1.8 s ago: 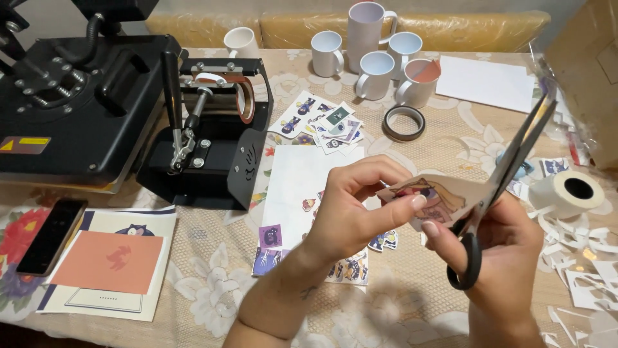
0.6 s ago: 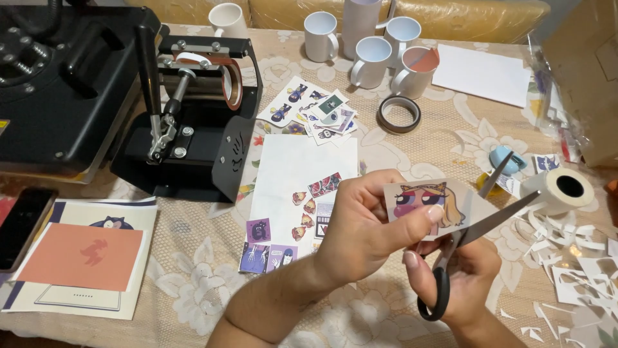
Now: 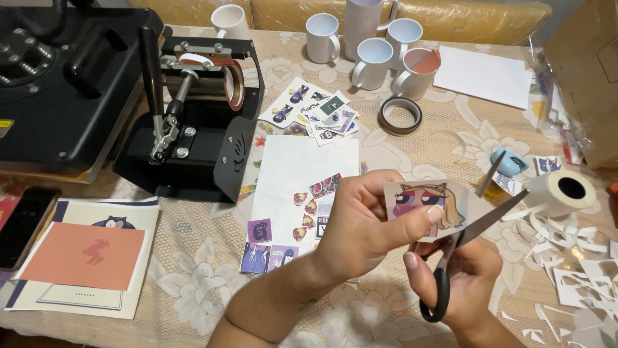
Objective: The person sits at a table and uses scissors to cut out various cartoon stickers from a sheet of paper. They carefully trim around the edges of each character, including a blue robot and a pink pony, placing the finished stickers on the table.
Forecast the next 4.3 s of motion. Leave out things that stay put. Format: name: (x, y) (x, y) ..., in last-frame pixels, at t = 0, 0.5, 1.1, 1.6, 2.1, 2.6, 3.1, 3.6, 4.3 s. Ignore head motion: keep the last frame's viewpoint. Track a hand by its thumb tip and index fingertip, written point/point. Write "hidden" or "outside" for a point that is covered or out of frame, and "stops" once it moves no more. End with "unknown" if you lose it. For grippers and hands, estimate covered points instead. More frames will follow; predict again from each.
black-handled scissors: (458, 238) (455, 239) (448, 247) (439, 246) (439, 252) (442, 254) (444, 252) (448, 249) (448, 242)
pink pony sticker: (425, 207) (422, 207) (417, 206) (406, 201) (408, 206) (414, 213) (416, 215) (420, 213) (414, 200)
left hand: (436, 214)/(397, 221) (436, 215)/(410, 226) (427, 220)/(405, 222) (418, 216)/(370, 226) (417, 224)/(395, 230) (422, 228)/(403, 234) (427, 229)/(394, 236) (431, 227)/(403, 230) (422, 214)/(381, 223)
right hand: (412, 253)/(423, 257) (412, 256)/(420, 261) (408, 270)/(418, 271) (401, 274)/(416, 279) (403, 277)/(417, 280) (406, 276)/(417, 279) (408, 271)/(420, 278) (413, 266)/(423, 271) (410, 264)/(427, 272)

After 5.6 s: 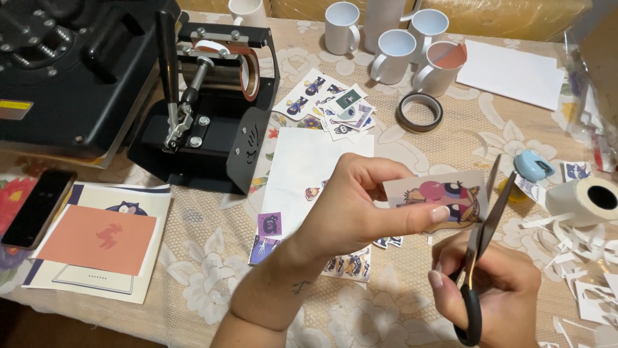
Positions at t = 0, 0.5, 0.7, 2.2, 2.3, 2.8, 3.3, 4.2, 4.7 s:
black-handled scissors: (474, 246) (463, 245) (466, 242) (461, 254) (460, 253) (465, 253) (466, 254) (455, 248) (454, 256)
pink pony sticker: (439, 200) (429, 189) (431, 199) (433, 219) (433, 219) (443, 225) (449, 229) (428, 188) (429, 203)
left hand: (446, 213)/(425, 218) (441, 204)/(398, 217) (448, 213)/(397, 223) (449, 232)/(445, 226) (449, 232)/(446, 227) (458, 239)/(460, 224) (466, 242)/(467, 231) (436, 201)/(435, 192) (443, 219)/(448, 196)
right hand: (431, 270)/(447, 279) (422, 272)/(440, 279) (425, 268)/(440, 275) (421, 268)/(436, 276) (421, 268)/(435, 275) (426, 265)/(434, 271) (429, 262)/(433, 257) (416, 276)/(433, 283) (419, 277)/(434, 282)

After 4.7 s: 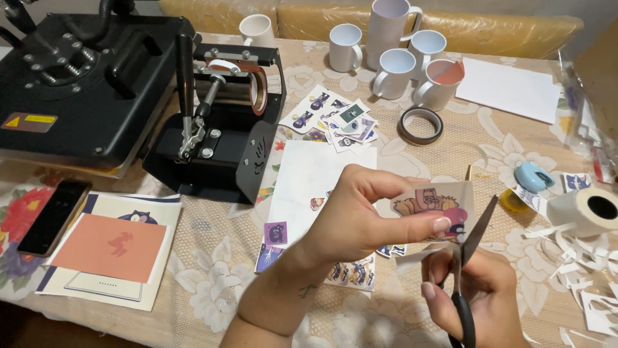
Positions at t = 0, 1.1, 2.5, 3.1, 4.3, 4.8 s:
black-handled scissors: (458, 263) (458, 258) (465, 258) stops
pink pony sticker: (432, 210) (436, 206) (443, 214) (438, 204) (442, 218) (444, 222)
left hand: (445, 225)/(449, 204) (443, 219)/(449, 203) (446, 224)/(449, 207) (444, 216)/(444, 209) (446, 233)/(447, 222) (451, 236)/(444, 228)
right hand: (424, 284)/(439, 289) (422, 284)/(439, 291) (427, 279)/(445, 287) (424, 280)/(445, 289) (435, 281)/(455, 288) (434, 276)/(451, 283)

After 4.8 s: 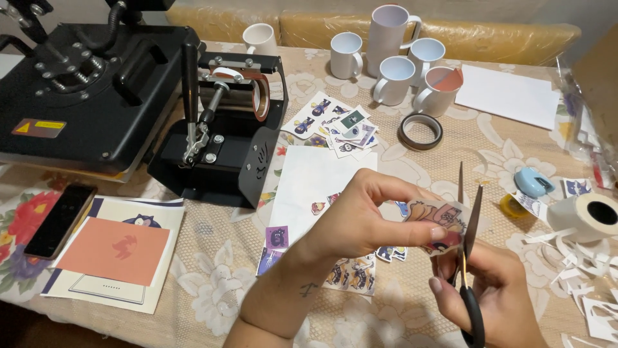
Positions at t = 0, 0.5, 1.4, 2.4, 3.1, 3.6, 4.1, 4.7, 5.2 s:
black-handled scissors: (464, 258) (466, 253) (465, 254) (466, 254) (469, 253) (477, 253) (477, 256) (480, 254) (478, 251)
pink pony sticker: (439, 223) (442, 227) (435, 214) (437, 221) (442, 225) (455, 238) (460, 239) (460, 236) (450, 222)
left hand: (446, 237)/(439, 229) (449, 239)/(442, 227) (434, 223)/(425, 224) (438, 228)/(436, 219) (442, 231)/(437, 225) (451, 242)/(453, 227) (457, 246)/(461, 229) (456, 240)/(456, 229) (448, 226)/(442, 225)
right hand: (432, 278)/(448, 284) (432, 272)/(446, 279) (435, 278)/(451, 286) (435, 279)/(449, 281) (436, 274)/(447, 280) (439, 271)/(438, 254) (441, 271)/(442, 250) (441, 271)/(445, 257) (440, 276)/(454, 280)

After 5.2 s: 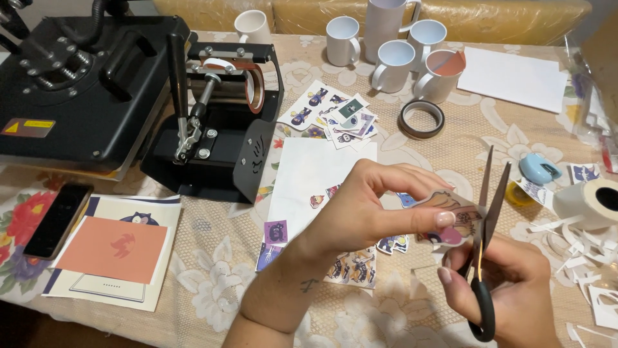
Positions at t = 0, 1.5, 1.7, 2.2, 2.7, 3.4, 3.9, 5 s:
pink pony sticker: (450, 217) (449, 208) (451, 209) (446, 203) (446, 190) (449, 197) (451, 200) (456, 222)
left hand: (448, 221)/(442, 220) (473, 220)/(469, 204) (477, 225)/(472, 197) (475, 221)/(468, 221) (466, 212)/(466, 191) (463, 222)/(465, 200) (463, 224)/(465, 203) (479, 244)/(473, 231)
right hand: (441, 270)/(455, 274) (441, 259)/(451, 264) (446, 260)/(454, 261) (446, 267)/(459, 270) (442, 272)/(455, 275) (441, 272)/(458, 276) stops

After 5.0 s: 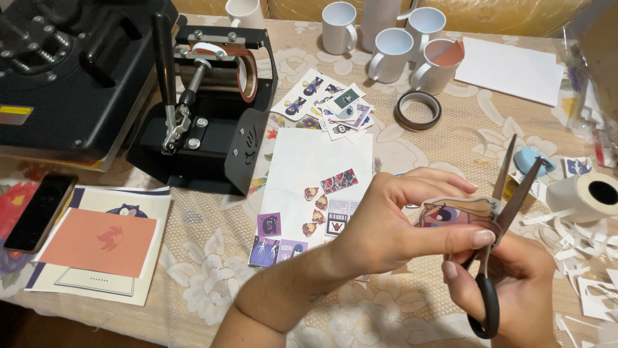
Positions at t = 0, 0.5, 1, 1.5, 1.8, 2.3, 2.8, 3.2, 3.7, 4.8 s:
black-handled scissors: (490, 242) (488, 239) (492, 238) (493, 235) (492, 235) (490, 238) (485, 240) (479, 242) (544, 259) (430, 277)
pink pony sticker: (457, 217) (456, 214) (454, 204) (450, 194) (449, 191) (444, 184) (439, 174) (434, 169) (402, 161) (376, 217)
left hand: (480, 240)/(474, 227) (478, 237)/(468, 219) (479, 228)/(476, 219) (472, 215)/(472, 204) (468, 213)/(470, 198) (461, 204)/(465, 189) (455, 198)/(455, 184) (445, 190)/(444, 182) (410, 181)/(411, 166) (380, 224)/(357, 228)
right hand: (448, 263)/(457, 266) (444, 259)/(459, 263) (447, 255)/(467, 269) (450, 257)/(469, 267) (449, 259)/(469, 269) (449, 264)/(467, 272) (448, 268)/(466, 276) (445, 269)/(461, 277) (501, 273)/(512, 274) (429, 296)/(434, 295)

